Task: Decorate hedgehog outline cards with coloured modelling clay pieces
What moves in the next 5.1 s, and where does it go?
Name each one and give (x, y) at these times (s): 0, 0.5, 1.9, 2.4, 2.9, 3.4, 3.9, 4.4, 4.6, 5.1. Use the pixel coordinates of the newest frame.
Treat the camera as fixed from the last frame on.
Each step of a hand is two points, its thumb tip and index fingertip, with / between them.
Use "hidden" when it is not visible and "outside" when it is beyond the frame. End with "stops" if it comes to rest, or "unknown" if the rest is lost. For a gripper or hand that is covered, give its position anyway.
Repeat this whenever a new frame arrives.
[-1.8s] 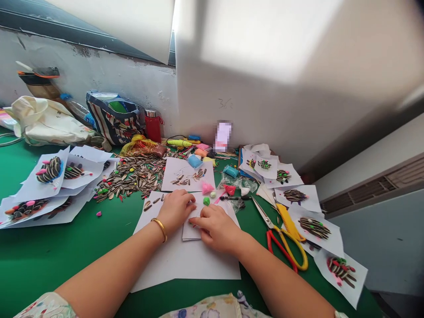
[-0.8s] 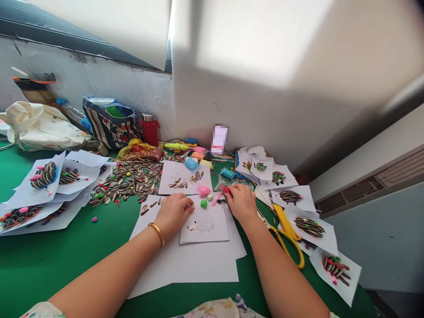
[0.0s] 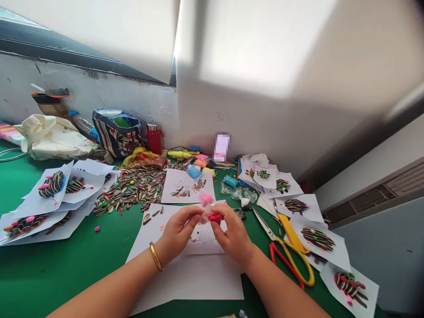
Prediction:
red clay in clear wrapper: (215, 217) (216, 220) (211, 222) (210, 219) (212, 218) (228, 197) stops
black clay lump: (240, 214) (240, 214) (240, 214) (240, 214) (240, 214) (242, 214) (243, 214) (220, 215) (218, 215) (217, 212)
small clear plastic bag: (240, 215) (240, 215) (240, 215) (240, 215) (240, 215) (239, 215) (239, 216) (212, 213) stops
left hand: (199, 217)/(204, 214) (206, 223)/(208, 222) (205, 218)/(207, 214) (204, 218)/(205, 214) (201, 212)/(201, 209) (202, 218)/(206, 213) (202, 220)/(207, 214) (200, 215)/(203, 212) (201, 214)/(200, 211) (201, 214)/(196, 212)
right hand: (213, 222)/(211, 212) (211, 223)/(209, 211) (205, 227)/(204, 218) (211, 219)/(208, 219) (208, 224)/(207, 218) (240, 204)/(233, 186) (246, 218)/(241, 213) (221, 218)/(216, 214) (217, 220)/(211, 215) (216, 217)/(212, 208)

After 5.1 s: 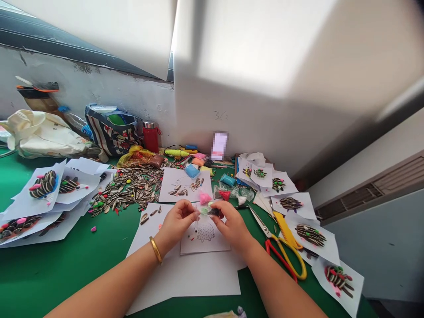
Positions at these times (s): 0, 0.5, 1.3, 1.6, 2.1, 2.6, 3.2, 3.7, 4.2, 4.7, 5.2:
black clay lump: (215, 212) (213, 213) (211, 209) (209, 210) (211, 213) (212, 214) (213, 214) (212, 215) (211, 216) (209, 221) (208, 221)
small clear plastic bag: (207, 211) (207, 212) (206, 210) (205, 211) (205, 212) (206, 213) (207, 213) (207, 214) (205, 214) (206, 224) (206, 224)
left hand: (199, 214)/(194, 212) (202, 217)/(205, 220) (200, 219)/(207, 207) (199, 217)/(204, 205) (201, 220)/(208, 208) (202, 219)/(208, 207) (203, 219)/(208, 214) (204, 219)/(208, 214) (205, 217)/(210, 211) (198, 227)/(215, 216) (202, 224)/(214, 215)
right hand: (214, 216)/(210, 208) (211, 218)/(208, 207) (218, 213)/(218, 216) (218, 213)/(219, 218) (212, 218)/(212, 202) (211, 219)/(209, 208) (209, 222)/(209, 209) (210, 220)/(210, 212) stops

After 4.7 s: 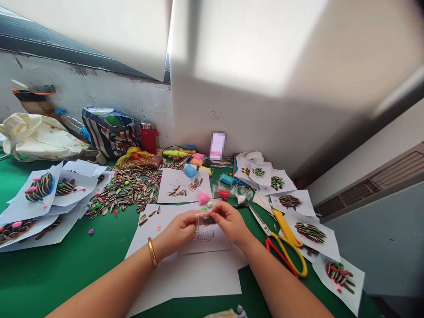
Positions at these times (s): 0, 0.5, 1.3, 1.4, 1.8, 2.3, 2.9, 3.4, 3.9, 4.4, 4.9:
black clay lump: (207, 220) (207, 220) (207, 212) (206, 213) (206, 216) (204, 213) (201, 210) (192, 204) (196, 204) (204, 219) (204, 221)
small clear plastic bag: (205, 223) (205, 224) (203, 210) (203, 211) (203, 215) (205, 211) (208, 210) (217, 202) (236, 221) (242, 219) (242, 219)
left hand: (196, 227)/(214, 215) (201, 224)/(213, 214) (201, 216)/(204, 214) (202, 216)/(204, 217) (204, 222)/(205, 220) (201, 216)/(201, 220) (198, 212)/(199, 210) (192, 204)/(188, 198) (195, 207)/(197, 198) (205, 219)/(208, 214) (203, 221)/(206, 218)
right hand: (210, 214)/(212, 215) (208, 218)/(211, 213) (213, 215)/(210, 204) (211, 218)/(209, 205) (207, 222)/(204, 212) (211, 217)/(212, 219) (215, 213)/(216, 217) (227, 202)/(228, 205) (238, 205)/(229, 202) (207, 221)/(203, 215) (203, 227)/(206, 217)

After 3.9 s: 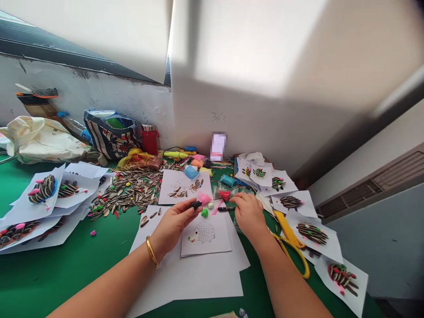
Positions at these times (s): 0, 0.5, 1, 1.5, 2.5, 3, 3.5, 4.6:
black clay lump: (197, 205) (205, 220) (205, 222) (207, 226) (194, 213) (193, 209) (194, 214) (199, 212)
small clear plastic bag: (237, 223) (243, 220) (243, 220) (243, 220) (242, 227) (239, 226) (213, 216) (209, 216)
left hand: (196, 208)/(198, 200) (206, 221)/(209, 215) (204, 222)/(207, 219) (212, 233)/(216, 229) (202, 215)/(202, 211) (202, 212)/(201, 198) (201, 217)/(200, 211) (199, 216)/(203, 205)
right hand: (240, 206)/(230, 203) (208, 223)/(205, 216) (204, 228)/(207, 218) (197, 235)/(201, 219) (242, 215)/(241, 214) (249, 225)/(238, 223) (223, 214)/(216, 208) (209, 228)/(207, 209)

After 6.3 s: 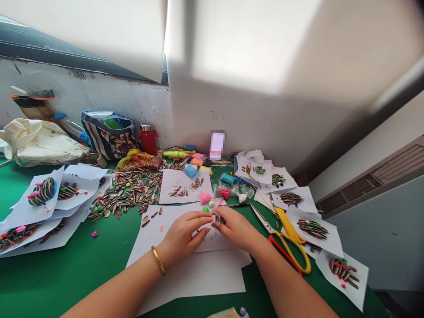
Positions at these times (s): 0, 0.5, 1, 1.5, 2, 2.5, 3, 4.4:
red clay in clear wrapper: (225, 193) (225, 193) (221, 194) (208, 211) (210, 212) (210, 212) (207, 217) (207, 212)
black clay lump: (216, 218) (223, 208) (223, 208) hidden hidden hidden hidden hidden
small clear plastic bag: (216, 218) (223, 211) (223, 211) hidden hidden hidden hidden hidden
left hand: (207, 229)/(216, 221) (199, 213)/(204, 209) (197, 213)/(203, 209) (198, 214)/(198, 207) (202, 212)/(201, 211) (202, 212)/(200, 213) (205, 217)/(198, 218) (203, 212)/(196, 214)
right hand: (215, 223)/(211, 215) (231, 207)/(232, 199) (224, 195)/(223, 193) (211, 214)/(209, 210) (211, 217)/(204, 206) (210, 217)/(206, 203) (205, 221)/(206, 214) (210, 216)/(207, 206)

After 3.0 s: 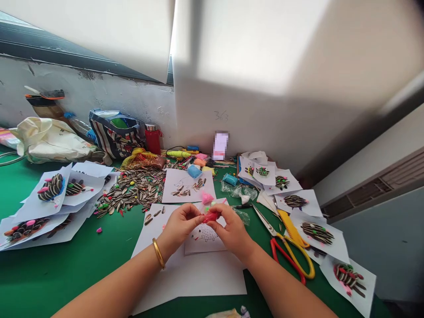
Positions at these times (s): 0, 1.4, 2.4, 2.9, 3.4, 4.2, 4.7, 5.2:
left hand: (208, 217)/(200, 218) (206, 212)/(199, 214) (203, 209)/(204, 211) (203, 209)/(205, 209) (207, 214)/(208, 212) (203, 208)/(207, 210) (198, 207)/(200, 212) (203, 212)/(207, 207)
right hand: (208, 221)/(209, 214) (212, 216)/(209, 206) (218, 209)/(216, 213) (211, 220)/(211, 210) stops

